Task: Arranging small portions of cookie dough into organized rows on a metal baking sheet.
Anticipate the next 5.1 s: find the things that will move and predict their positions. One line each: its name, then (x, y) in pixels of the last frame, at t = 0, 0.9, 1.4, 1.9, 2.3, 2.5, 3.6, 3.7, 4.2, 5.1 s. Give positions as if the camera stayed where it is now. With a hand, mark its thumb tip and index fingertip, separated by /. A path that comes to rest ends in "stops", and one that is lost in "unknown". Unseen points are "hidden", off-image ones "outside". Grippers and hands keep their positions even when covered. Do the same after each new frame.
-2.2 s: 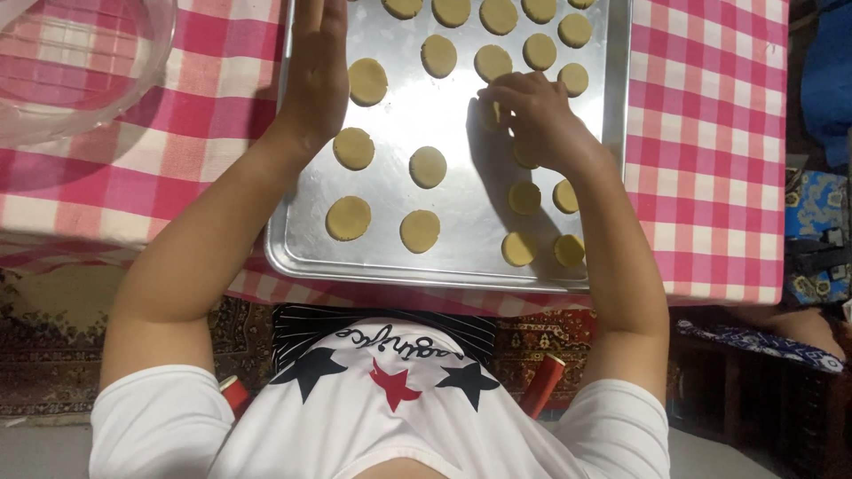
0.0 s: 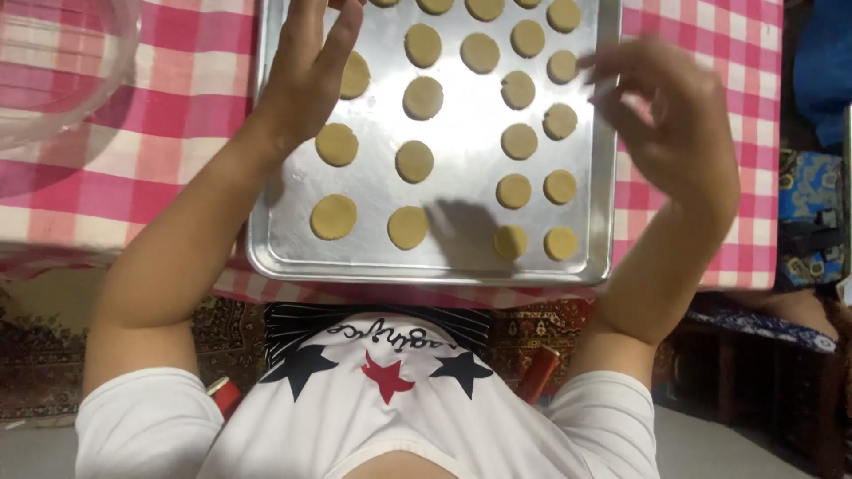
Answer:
round cookie dough piece: (511, 242) (520, 257) (485, 200) (484, 199) (483, 198) (481, 197) (473, 195) (477, 200) (486, 233) (483, 242)
left hand: (356, 3)/outside (454, 240)/(468, 214) (429, 194)/(434, 158) (391, 181)/(388, 141) (387, 180)/(384, 140) (385, 182)/(384, 143) (385, 193)/(387, 145) (388, 190)/(387, 149) (394, 192)/(393, 156) (393, 265)/(411, 221)
right hand: (607, 85)/(589, 67) (519, 258)/(514, 245) (466, 186)/(468, 171) (415, 146)/(411, 96) (406, 123)/(406, 71) (412, 154)/(404, 108) (492, 195)/(466, 181) (491, 201)/(478, 194) (507, 224)/(484, 223) (465, 231)/(452, 214)

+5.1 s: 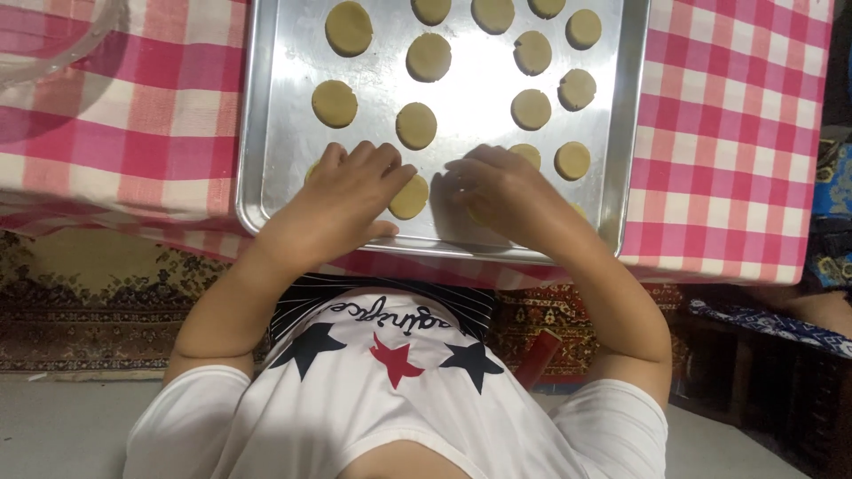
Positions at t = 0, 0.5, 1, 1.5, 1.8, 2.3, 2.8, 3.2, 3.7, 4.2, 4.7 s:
left hand: (386, 229)/(406, 183) (392, 211)/(410, 162) (323, 218)/(337, 159) (327, 210)/(338, 178) (331, 217)/(334, 161) (374, 217)/(380, 177) (388, 211)/(388, 180) (335, 129)/(336, 71) (336, 104)/(321, 110) (345, 41)/(354, 27) (350, 43)/(359, 7)
right hand: (463, 197)/(450, 177) (438, 192)/(419, 175) (422, 219)/(411, 167) (413, 210)/(404, 172) (418, 213)/(408, 166) (504, 228)/(491, 190) (450, 152)/(435, 102) (421, 118)/(428, 128) (456, 98)/(447, 30) (433, 38)/(431, 44) (432, 70)/(419, 19)

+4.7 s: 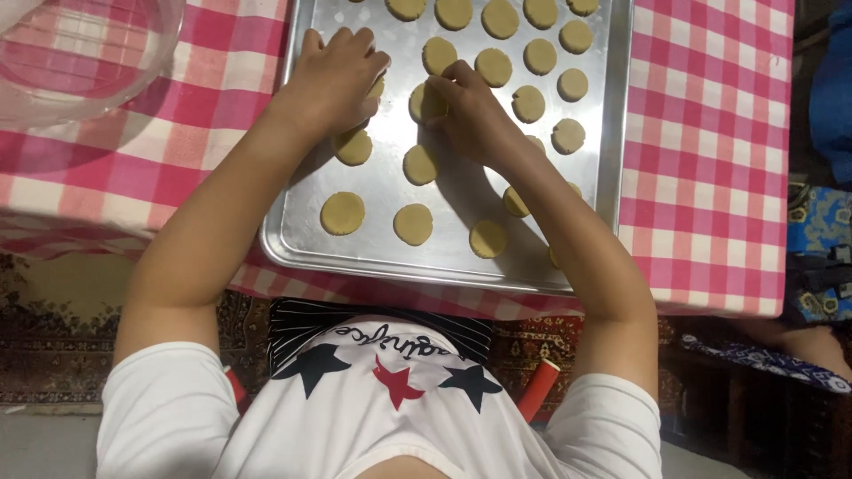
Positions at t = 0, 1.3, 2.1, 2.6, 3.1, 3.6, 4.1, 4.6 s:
round cookie dough piece: (516, 201) (497, 182) stops
round cookie dough piece: (532, 146) (532, 146) (532, 146) (526, 153) (503, 126) stops
left hand: (369, 96)/(378, 67) (471, 191)/(499, 143) (448, 207)/(480, 192) (487, 238)/(507, 171) (494, 157)/(509, 80) (493, 185)/(511, 110) (484, 181)/(509, 124) (413, 69)/(406, 88)
right hand: (440, 120)/(430, 78) (530, 189)/(508, 168) (513, 179)/(500, 161) (546, 163)/(536, 152) (524, 135)/(509, 113) (512, 118)/(500, 98) (587, 253)/(567, 230) (563, 249)/(557, 239)

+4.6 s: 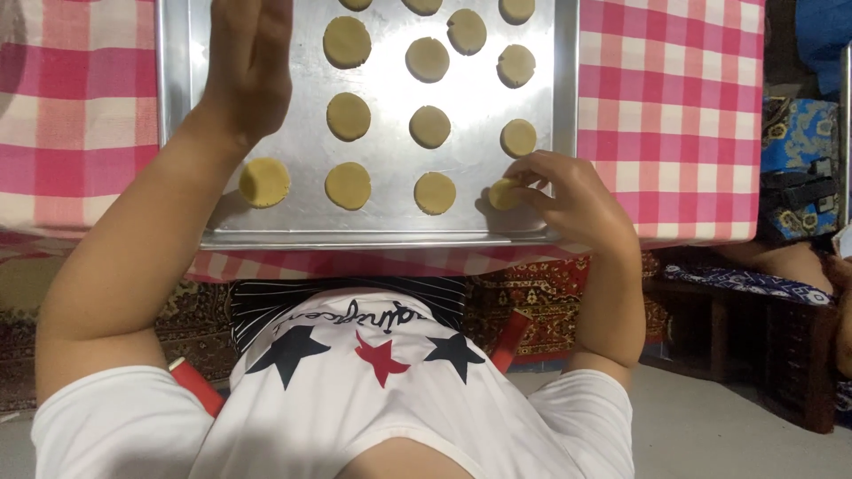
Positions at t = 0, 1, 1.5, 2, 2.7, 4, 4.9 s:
round cookie dough piece: (518, 137) (518, 137) (517, 142) (503, 134) stops
notched cookie dough piece: (466, 31) (466, 31) (466, 31) (466, 31) (466, 31) (459, 26) outside
left hand: outside/(282, 13) outside/(304, 3) (360, 54)/outside (361, 54)/outside (363, 52)/outside (445, 55)/outside outside
right hand: (514, 193)/(506, 183) (528, 191)/(515, 191) (534, 145)/(523, 134) (530, 140)/(506, 122) (509, 141)/(504, 113) (467, 33)/(476, 2) (525, 56)/(514, 43)

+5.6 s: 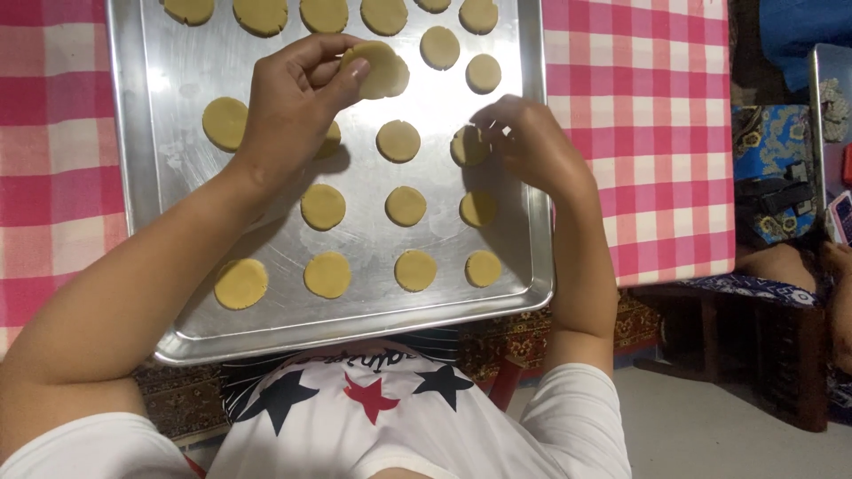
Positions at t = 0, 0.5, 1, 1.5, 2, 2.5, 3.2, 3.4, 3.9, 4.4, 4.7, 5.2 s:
metal baking sheet: (333, 109) (333, 109) (333, 109) (333, 109) (333, 109) (333, 109) (333, 109) (333, 109) (333, 109) (362, 107) (430, 126) (470, 122)
notched cookie dough piece: (370, 69) outside outside outside outside outside (68, 32) (73, 36) (576, 252) stops
round cookie dough piece: (483, 73) (483, 73) (481, 74) (480, 76) (564, 135) stops
left hand: (366, 68)/(372, 50) (323, 22)/(320, 6) (331, 30)/(332, 21) (338, 34)/(341, 26) (329, 31)/(326, 14) outside (203, 40)/(214, 36) (205, 42)/(218, 30) (123, 11)/outside (165, 81)/(143, 71) (298, 186)/(256, 105) (365, 236)/(361, 152)
right hand: (500, 144)/(473, 132) (520, 82)/(507, 53) (506, 74)/(491, 64) (486, 88)/(477, 72) (511, 91)/(479, 54) (418, 83)/(395, 61) (272, 6)/outside outside (263, 207)/(243, 213) (360, 352)/(345, 332) (375, 365)/(375, 332) (430, 308)/(441, 287)

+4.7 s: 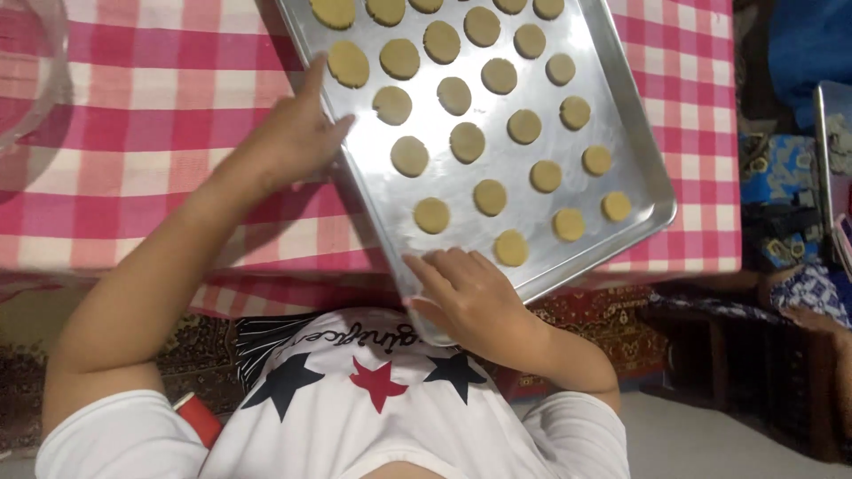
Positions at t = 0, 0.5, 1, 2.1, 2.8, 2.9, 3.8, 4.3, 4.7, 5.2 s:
metal baking sheet: (466, 90) (502, 93) (498, 85) (487, 34) (454, 68) (445, 69) (407, 104) stops
round cookie dough piece: hidden hidden hidden (490, 168) (490, 168) (490, 168) (490, 168) (494, 165) (496, 178) (540, 251)
notched cookie dough piece: hidden hidden hidden (460, 141) (460, 141) (460, 141) (460, 141) (459, 163) (464, 175) (515, 217)
left hand: (353, 121)/(324, 51) (408, 167)/(408, 99) (308, 59)/(328, 12) (374, 203)/(339, 179) (499, 332)/(479, 300) (519, 337)/(497, 304) (532, 293)/(545, 236) (441, 171)/(434, 154) (449, 173)/(444, 161) (482, 215)/(486, 199)
right hand: (405, 296)/(410, 260) (455, 260)/(466, 240) (479, 257)/(473, 250) (618, 196)/(645, 180) (551, 209)/(588, 187) (559, 204)/(590, 174) (581, 120)/(580, 79) (499, 169)/(504, 170) (499, 180)/(506, 165) (543, 250)/(532, 236)

